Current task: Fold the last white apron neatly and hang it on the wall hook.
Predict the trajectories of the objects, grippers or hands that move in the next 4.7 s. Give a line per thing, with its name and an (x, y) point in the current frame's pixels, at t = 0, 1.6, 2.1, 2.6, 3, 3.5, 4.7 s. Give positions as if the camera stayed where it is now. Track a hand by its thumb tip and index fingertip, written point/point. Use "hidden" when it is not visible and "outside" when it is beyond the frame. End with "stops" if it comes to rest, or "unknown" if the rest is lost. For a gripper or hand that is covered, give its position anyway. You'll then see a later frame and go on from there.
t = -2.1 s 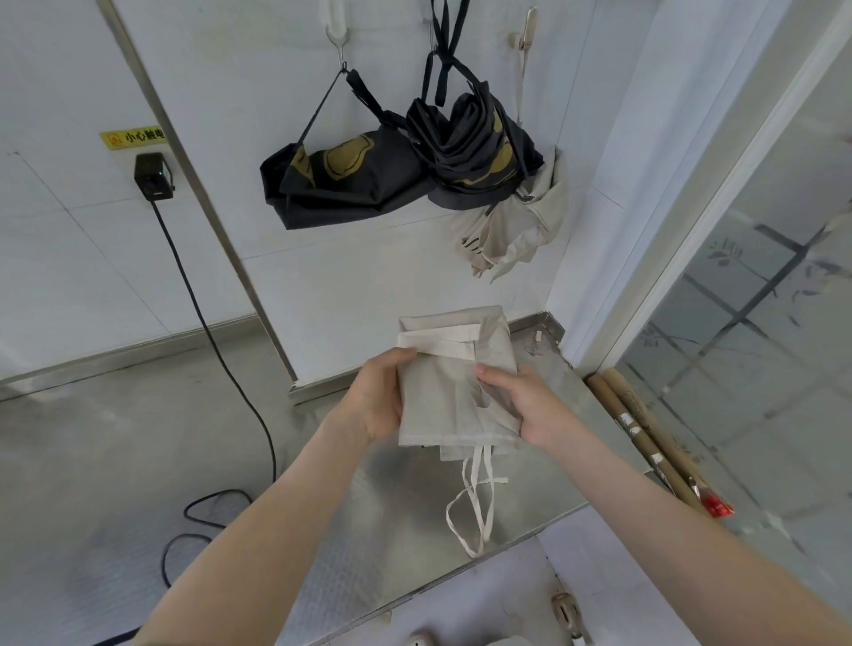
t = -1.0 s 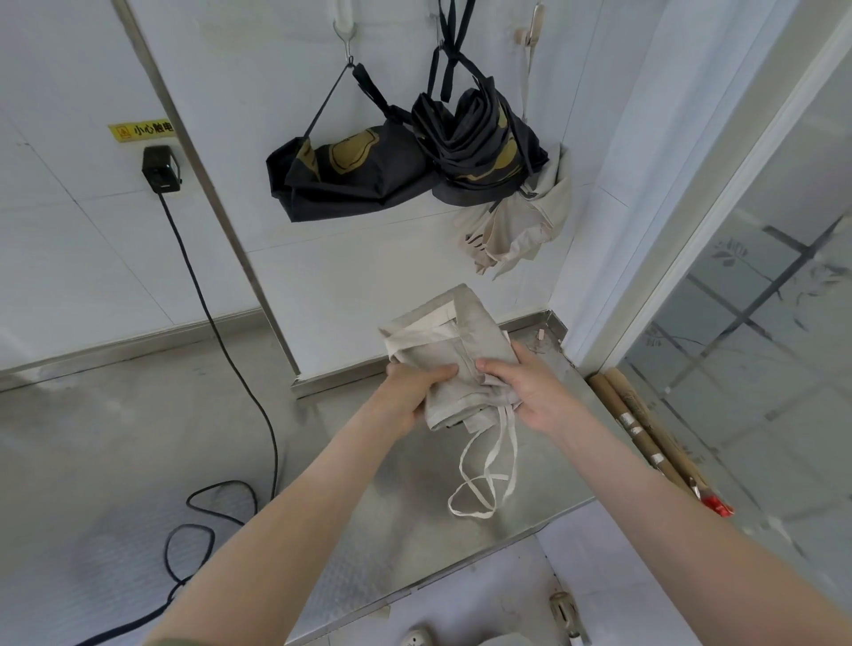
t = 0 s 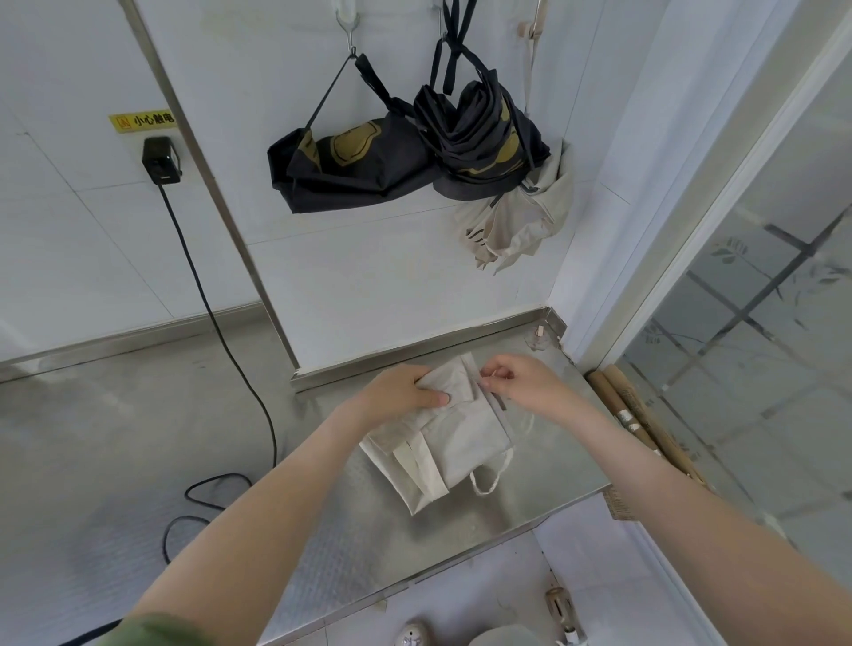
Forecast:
white apron with black print: (437, 437) (421, 357) (448, 380) (451, 454) (456, 465) (467, 458) (464, 444)
left hand: (452, 398)/(445, 398) (404, 346)/(402, 354) (411, 353)/(425, 365) (450, 427)/(443, 435) (450, 439)/(439, 403) (463, 419)/(465, 400) (415, 379)/(411, 392)
right hand: (478, 378)/(480, 380) (434, 396)/(453, 353) (470, 360)/(467, 378) (475, 425)/(472, 432) (508, 456)/(503, 463) (478, 459)/(474, 426) (492, 444)/(481, 407)

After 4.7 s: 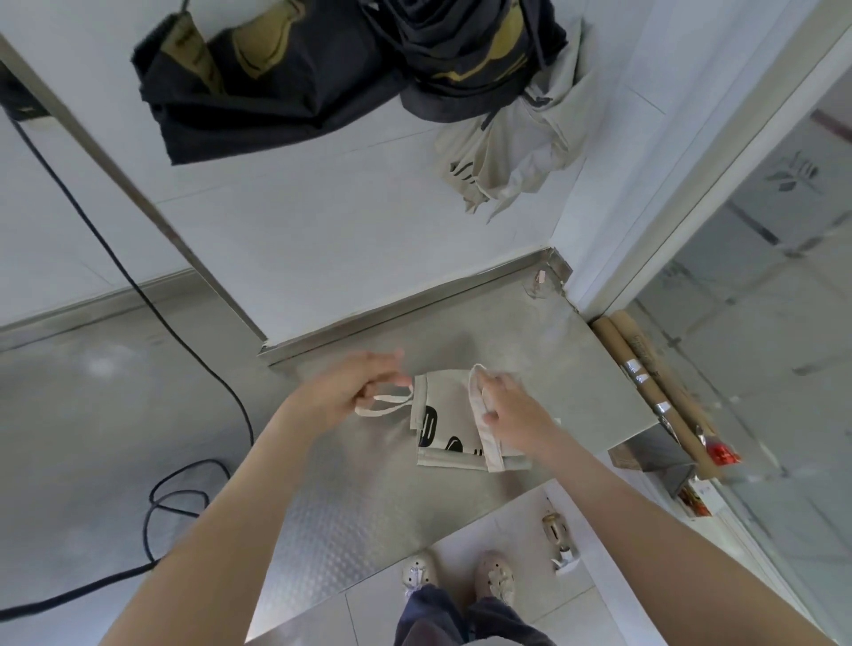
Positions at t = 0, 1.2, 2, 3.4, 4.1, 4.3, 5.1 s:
white apron with black print: (459, 420) (482, 433) (477, 418) (483, 421) (484, 436) stops
left hand: (398, 354)/(395, 369) (510, 374)/(516, 392) (432, 379)/(443, 398) (414, 378)/(440, 384) (532, 380)/(545, 375) (501, 380)/(509, 373) (496, 392)/(503, 389)
right hand: (491, 412)/(477, 371) (509, 410)/(510, 412) (573, 386)/(564, 372) (557, 389)/(551, 402) (498, 397)/(504, 405) (499, 408)/(495, 418) (502, 391)/(503, 398)

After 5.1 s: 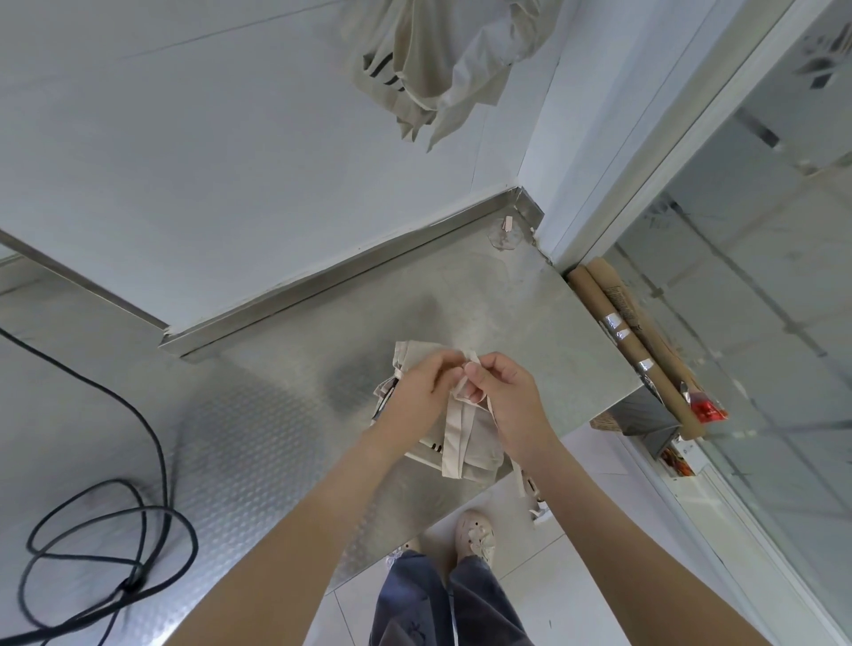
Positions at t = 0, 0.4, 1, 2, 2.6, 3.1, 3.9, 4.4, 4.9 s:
left hand: (458, 369)/(466, 364) (467, 373)/(459, 378) (460, 368)/(462, 363) (429, 363)/(443, 361) (452, 376)/(444, 393) (443, 370)/(456, 394) (443, 368)/(453, 387) (436, 385)/(443, 376) (441, 379)/(448, 375)
right hand: (465, 367)/(466, 377) (472, 365)/(473, 378) (470, 370)/(466, 378) (457, 369)/(456, 375) (465, 353)/(453, 364) (489, 356)/(472, 352) (460, 386)/(451, 361) (467, 366)/(453, 376) (463, 365)/(456, 385)

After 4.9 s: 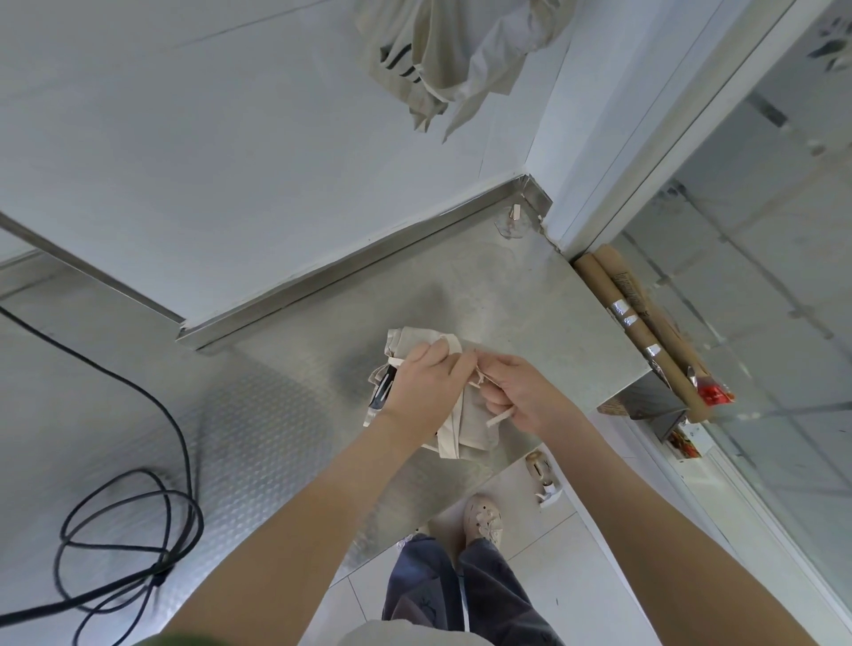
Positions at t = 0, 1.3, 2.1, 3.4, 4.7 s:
white apron with black print: (446, 406) (446, 396) (461, 398) outside hidden
left hand: (453, 367)/(462, 364) (389, 403)/(407, 374) (429, 320)/(448, 317) outside unknown
right hand: (475, 354)/(469, 373) (510, 361)/(508, 368) (467, 341)/(467, 355) unknown

